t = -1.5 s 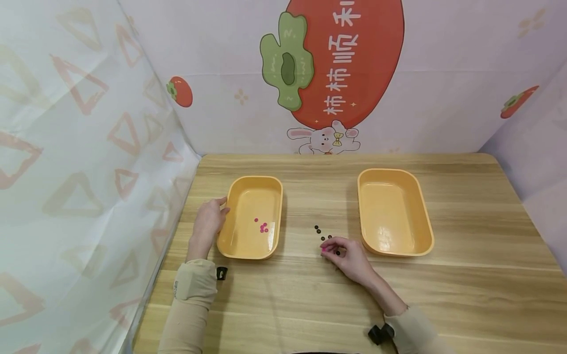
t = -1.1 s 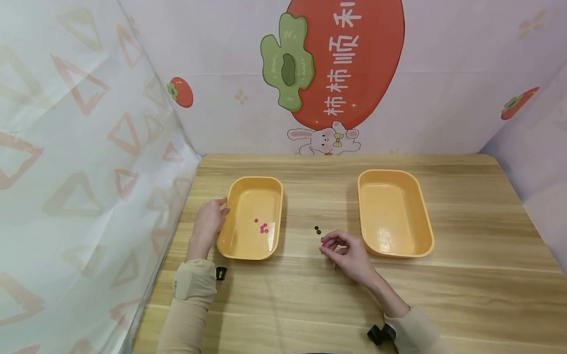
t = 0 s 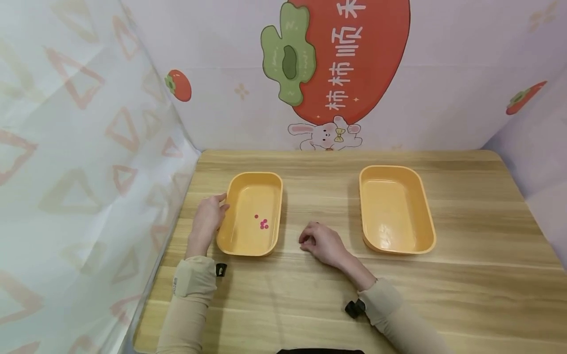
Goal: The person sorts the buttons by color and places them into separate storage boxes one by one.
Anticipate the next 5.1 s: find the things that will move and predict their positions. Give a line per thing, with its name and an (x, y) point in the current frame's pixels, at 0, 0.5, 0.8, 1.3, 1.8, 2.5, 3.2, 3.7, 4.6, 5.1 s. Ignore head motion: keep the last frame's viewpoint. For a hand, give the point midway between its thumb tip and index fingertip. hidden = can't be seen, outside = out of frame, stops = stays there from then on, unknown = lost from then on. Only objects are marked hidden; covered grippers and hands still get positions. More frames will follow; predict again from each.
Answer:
pink button: hidden hidden hidden (304, 236) (297, 217) (259, 208) (260, 214) stops
right hand: (300, 247) (303, 247) (303, 245) (303, 239) (296, 219) (257, 211) (254, 210) (303, 210) (321, 234) (320, 234)

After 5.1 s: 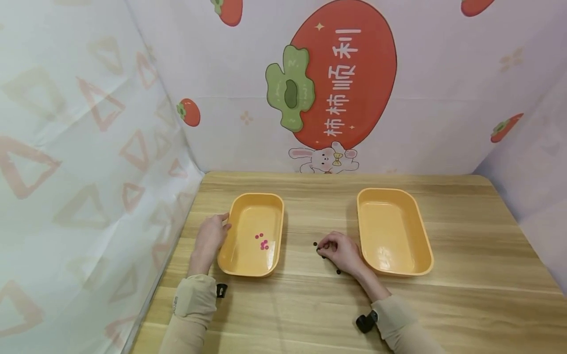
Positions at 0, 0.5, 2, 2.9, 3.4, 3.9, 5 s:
black button: (318, 248) (318, 250) (374, 229) (382, 232) stops
right hand: (319, 251) (319, 254) (375, 233) (389, 222) (359, 225) (322, 236) (316, 246)

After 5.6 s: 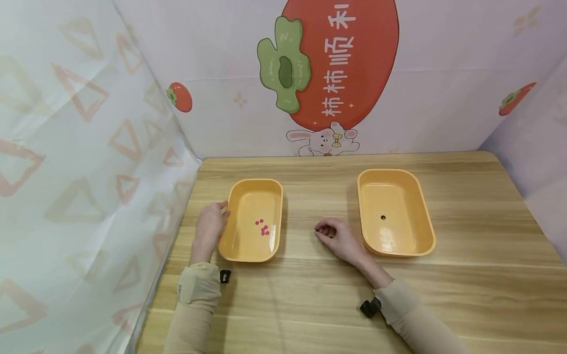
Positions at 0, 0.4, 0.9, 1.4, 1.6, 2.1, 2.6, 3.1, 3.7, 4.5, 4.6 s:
black button: (316, 230) (318, 227) (346, 210) (385, 201) (390, 200) (383, 208) stops
right hand: (315, 234) (317, 229) (347, 213) (385, 203) (391, 202) (389, 203) (358, 220) (328, 242) (325, 238) (326, 244) (326, 244)

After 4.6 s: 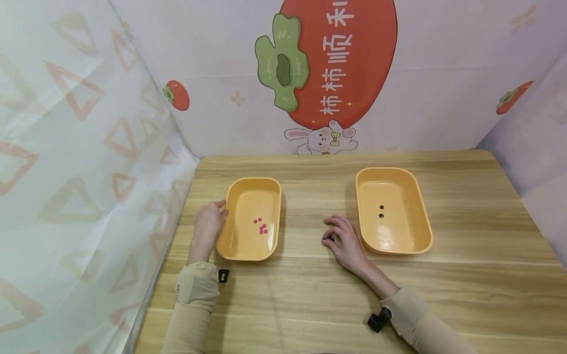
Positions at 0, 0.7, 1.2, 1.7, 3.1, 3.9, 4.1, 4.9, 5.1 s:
black button: (323, 239) (327, 234) (323, 242) (359, 228) hidden (390, 215) stops
right hand: (324, 242) (327, 236) (323, 245) (359, 231) (374, 216) (337, 235) (333, 241) stops

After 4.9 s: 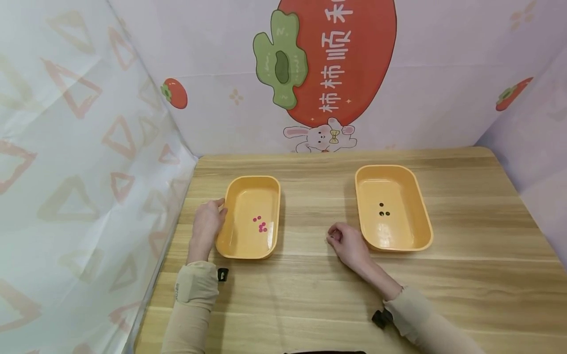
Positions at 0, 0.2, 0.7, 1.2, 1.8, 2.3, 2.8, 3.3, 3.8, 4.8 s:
black button: (334, 241) (334, 241) (334, 242) (336, 244) (336, 241) (334, 246) (352, 246) (393, 223) (395, 211) (386, 212)
right hand: (330, 239) (334, 239) (336, 245) (338, 246) (336, 245) (333, 250) (352, 250) (393, 227) (399, 208) (434, 188)

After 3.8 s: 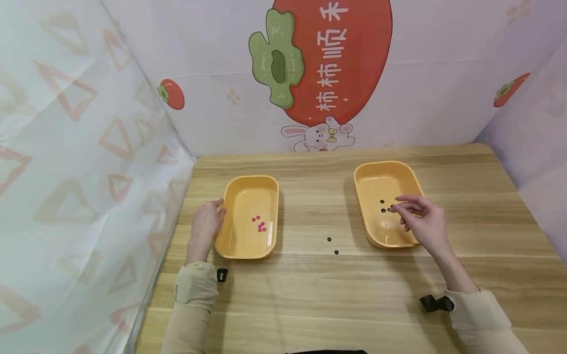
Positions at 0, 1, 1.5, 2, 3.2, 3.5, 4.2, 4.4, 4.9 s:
black button: (330, 239) (330, 239) (330, 239) (330, 239) (329, 235) (329, 234) (330, 235) (332, 238) (343, 236)
left hand: (222, 205) (222, 205) (243, 197) (327, 236) (330, 236) (331, 235) (331, 236) (332, 234) (344, 236)
right hand: (397, 206) (432, 185) (429, 200) unknown

